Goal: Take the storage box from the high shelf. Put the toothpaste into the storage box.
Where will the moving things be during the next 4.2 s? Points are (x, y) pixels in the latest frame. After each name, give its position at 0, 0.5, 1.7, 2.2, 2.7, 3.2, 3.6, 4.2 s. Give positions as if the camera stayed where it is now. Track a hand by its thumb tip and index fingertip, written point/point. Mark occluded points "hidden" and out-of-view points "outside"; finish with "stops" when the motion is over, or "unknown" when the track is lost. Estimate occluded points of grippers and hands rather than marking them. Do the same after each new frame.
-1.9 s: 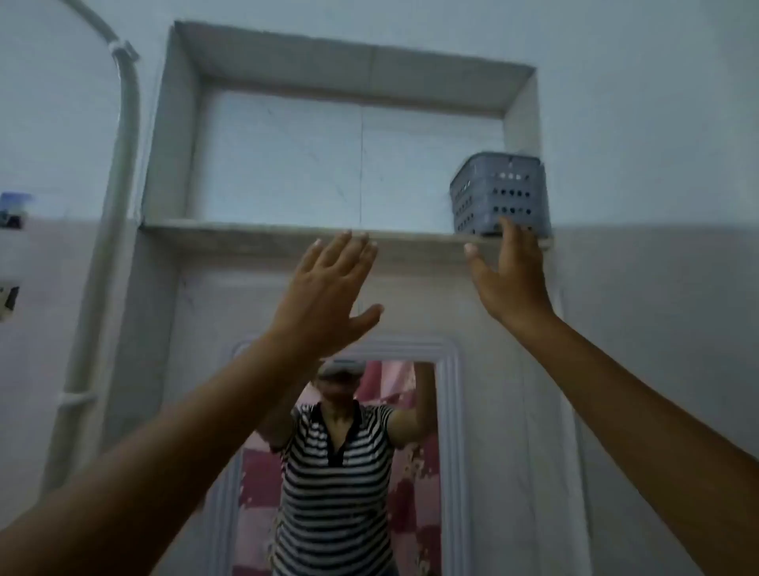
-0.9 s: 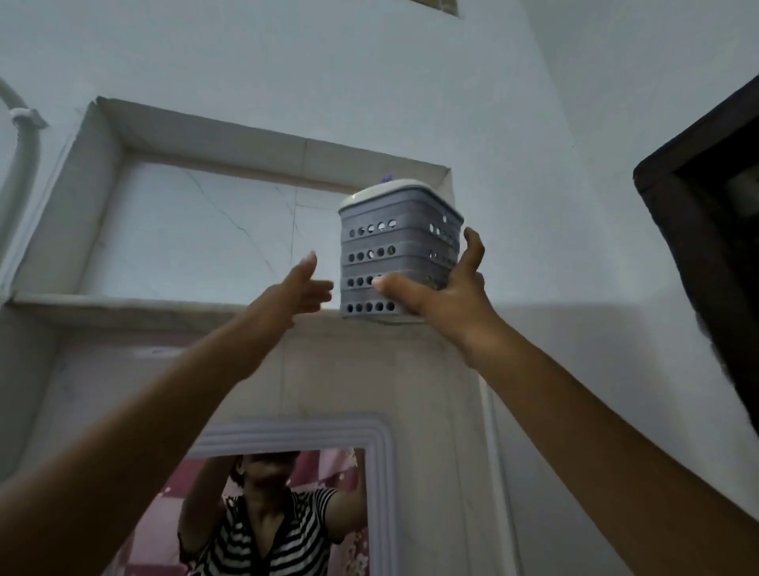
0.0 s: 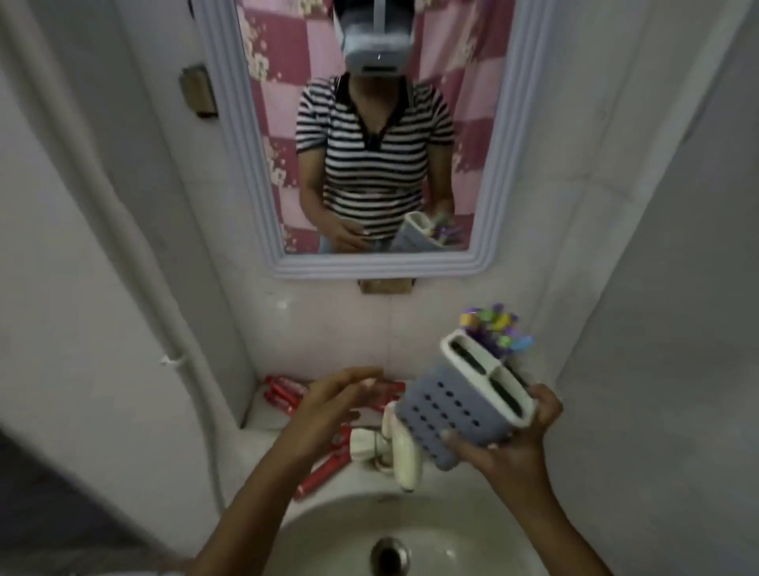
gray perforated storage box with toothbrushes: (463, 401) (474, 450) stops
large dark red toothpaste tube: (387, 400) (387, 400) (444, 413) (448, 426) stops
small red toothpaste tube: hidden (376, 368) (376, 368) (376, 368) (376, 368) (387, 387) (437, 355) (449, 415)
left hand: (368, 383)/(383, 372) (362, 405)/(370, 394) (447, 403)/(453, 395) (440, 414)/(443, 412) (450, 415)/(442, 405) (372, 393)/(374, 385) (441, 369)/(440, 351) (375, 373)/(383, 361)
right hand: (442, 441)/(497, 386) (445, 495)/(491, 442) (433, 487)/(499, 441) stops

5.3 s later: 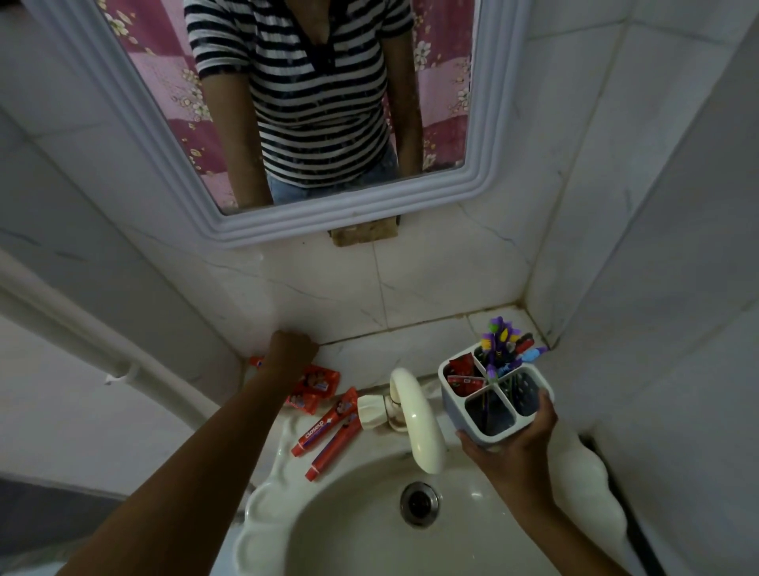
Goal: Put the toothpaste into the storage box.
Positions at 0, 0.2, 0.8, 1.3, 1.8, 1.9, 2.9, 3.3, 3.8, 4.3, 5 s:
large orange-red Colgate toothpaste tube: (296, 375) (296, 377) (298, 378) (389, 300) (559, 340) (551, 358) (543, 389) stops
small red toothpaste tube: (294, 400) (294, 400) (294, 400) (294, 400) (294, 400) (294, 400) (336, 355) (527, 350) (535, 401) stops
slim red Colgate toothpaste tube: (325, 424) (325, 424) (325, 424) (325, 424) (325, 424) (325, 424) (325, 424) (329, 418) (334, 411) (338, 404) (489, 372)
left hand: (307, 348)/(311, 339) (313, 343)/(314, 337) (312, 369)/(316, 370) (373, 285)/(382, 273) (533, 316)/(524, 313) (531, 340)/(522, 334) (341, 360)/(347, 349) (530, 356)/(513, 333) (488, 335)/(483, 308) (338, 420)/(327, 415) (510, 397)/(499, 370)
right hand: (455, 443)/(527, 381) (455, 444)/(524, 381) (454, 442)/(528, 380) (456, 441)/(529, 382) (459, 435)/(550, 382) (459, 437)/(551, 382) (455, 440)/(521, 379) (454, 443)/(519, 378) (459, 441)/(525, 377) (459, 450)/(525, 389) (459, 442)/(524, 382)

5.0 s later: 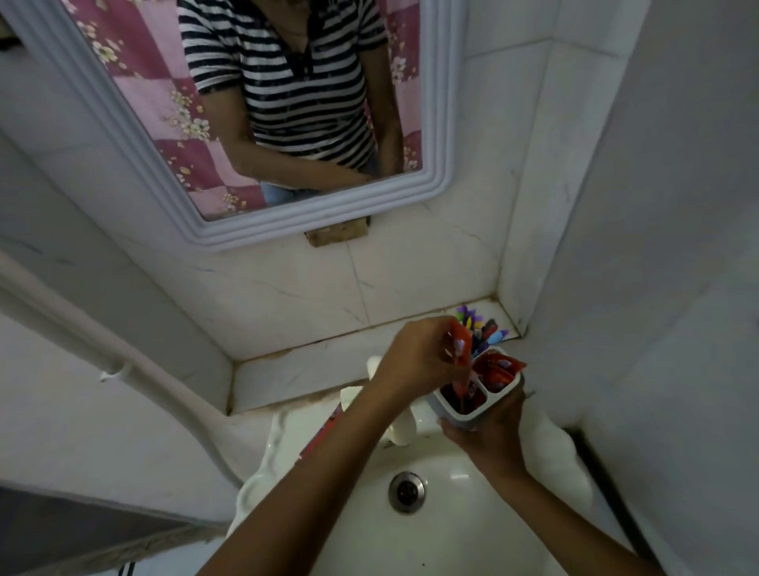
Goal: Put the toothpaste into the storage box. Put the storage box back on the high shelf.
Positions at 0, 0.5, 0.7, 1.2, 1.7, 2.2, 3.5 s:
gray perforated storage box with toothbrushes: (474, 386) (469, 384) (469, 383) (466, 382) (485, 372) (501, 147) hidden
slim red Colgate toothpaste tube: (461, 359) (463, 392) (463, 392) (463, 392) (463, 392) (463, 392) hidden
slim red toothpaste tube: (320, 436) (320, 436) (326, 426) (411, 316) (475, 371) (535, 95) hidden
left hand: (472, 374)/(461, 351) (323, 420)/(318, 407) (331, 429)/(319, 432) (427, 325)/(416, 303) (481, 364)/(462, 348) (424, 108)/(434, 41) unknown
right hand: (437, 426)/(495, 368) (439, 430)/(495, 373) (440, 435)/(499, 374) (438, 428)/(493, 368) (445, 412)/(502, 347) (448, 200)/(563, 61) unknown

